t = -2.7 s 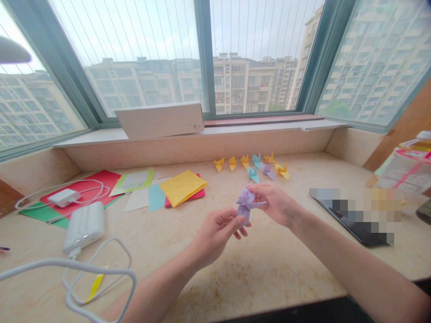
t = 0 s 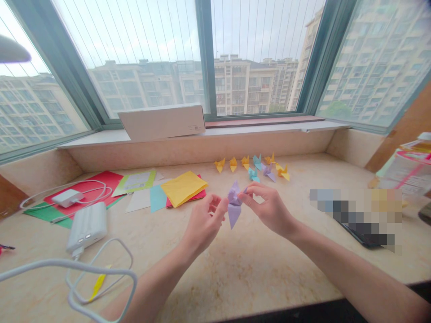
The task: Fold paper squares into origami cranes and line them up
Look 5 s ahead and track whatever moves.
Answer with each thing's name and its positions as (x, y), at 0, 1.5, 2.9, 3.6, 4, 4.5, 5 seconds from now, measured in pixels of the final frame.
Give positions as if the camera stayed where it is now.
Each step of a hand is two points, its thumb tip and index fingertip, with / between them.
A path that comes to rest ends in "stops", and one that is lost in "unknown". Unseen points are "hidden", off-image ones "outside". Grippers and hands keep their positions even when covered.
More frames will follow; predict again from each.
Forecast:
purple origami crane: (234, 204) (230, 196) (233, 208) (238, 185) (235, 175) stops
left hand: (231, 200)/(227, 211) (234, 204)/(236, 213) (224, 203)/(230, 203) (219, 198)/(219, 205) (220, 199)/(221, 209) (222, 202)/(222, 211) (221, 203)/(220, 213)
right hand: (239, 196)/(241, 204) (250, 180)/(245, 180) (238, 199)/(236, 193) (243, 177)/(241, 177) (239, 168)/(237, 168) (240, 167)/(238, 167) (244, 167)/(242, 166)

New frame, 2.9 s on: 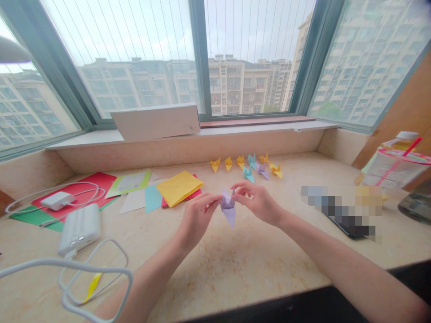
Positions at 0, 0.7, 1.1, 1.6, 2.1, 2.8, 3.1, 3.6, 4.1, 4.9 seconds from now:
purple origami crane: (228, 205) (233, 184) (230, 174) stops
yellow paper square: (179, 188) (179, 188) (179, 188) (179, 188) (179, 188) (179, 188) (179, 188) (178, 183) (182, 187) (228, 195)
left hand: (219, 201)/(226, 201) (214, 196)/(215, 204) (215, 198)/(216, 207) (217, 200)/(217, 210) (216, 201)/(216, 212) (217, 201)/(217, 209) (210, 196)/(211, 200) (189, 199)/(192, 197) (185, 192)/(189, 188) (207, 192)/(199, 174)
right hand: (232, 197)/(231, 191) (238, 176)/(236, 176) (234, 167)/(232, 167) (235, 166)/(233, 166) (239, 167)/(237, 165) (236, 167)/(231, 167) (226, 218)/(219, 220) (233, 211)/(224, 213) (230, 208)/(223, 210) (235, 187)/(230, 189)

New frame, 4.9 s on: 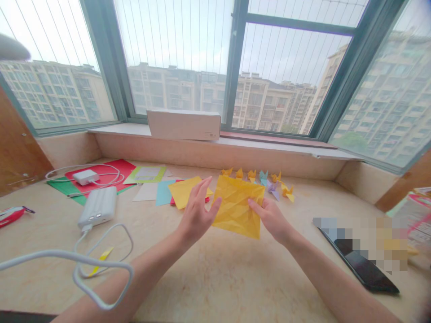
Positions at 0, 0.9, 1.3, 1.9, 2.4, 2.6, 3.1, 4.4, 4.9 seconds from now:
yellow paper square: (238, 205) (238, 212) (230, 215) (240, 219) (238, 212) (239, 212) (239, 214) (241, 216) (240, 224)
left hand: (217, 197)/(212, 179) (216, 189)/(223, 197) (218, 205)/(220, 202) (233, 207)/(235, 210) (234, 209)/(237, 209) (235, 209)/(235, 206) (224, 209)/(234, 206) (241, 222)/(239, 228) (233, 211)/(230, 218)
right hand: (246, 199)/(240, 200) (253, 211)/(250, 210) (259, 209)/(243, 193) (241, 208)/(235, 209) (242, 206)/(241, 203) (241, 206)/(242, 205) (247, 199)/(241, 196) (245, 203)/(243, 207) (242, 209)/(239, 215)

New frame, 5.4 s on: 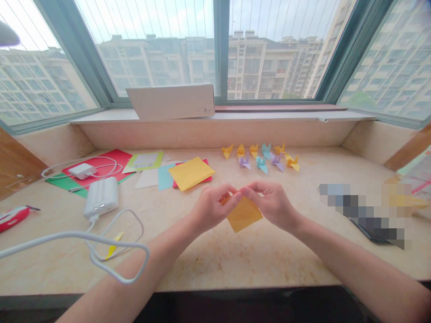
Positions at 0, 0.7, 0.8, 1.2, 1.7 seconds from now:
yellow paper square: (243, 212) (237, 188) (242, 179) (234, 182) (239, 194)
left hand: (241, 195)/(236, 203) (227, 174)/(226, 189) (226, 173)/(229, 188) (233, 178)/(238, 183) (243, 192)/(243, 202)
right hand: (242, 190)/(240, 197) (249, 183)/(242, 184) (256, 180)/(249, 178) (239, 197)/(232, 190) (245, 182)/(243, 184)

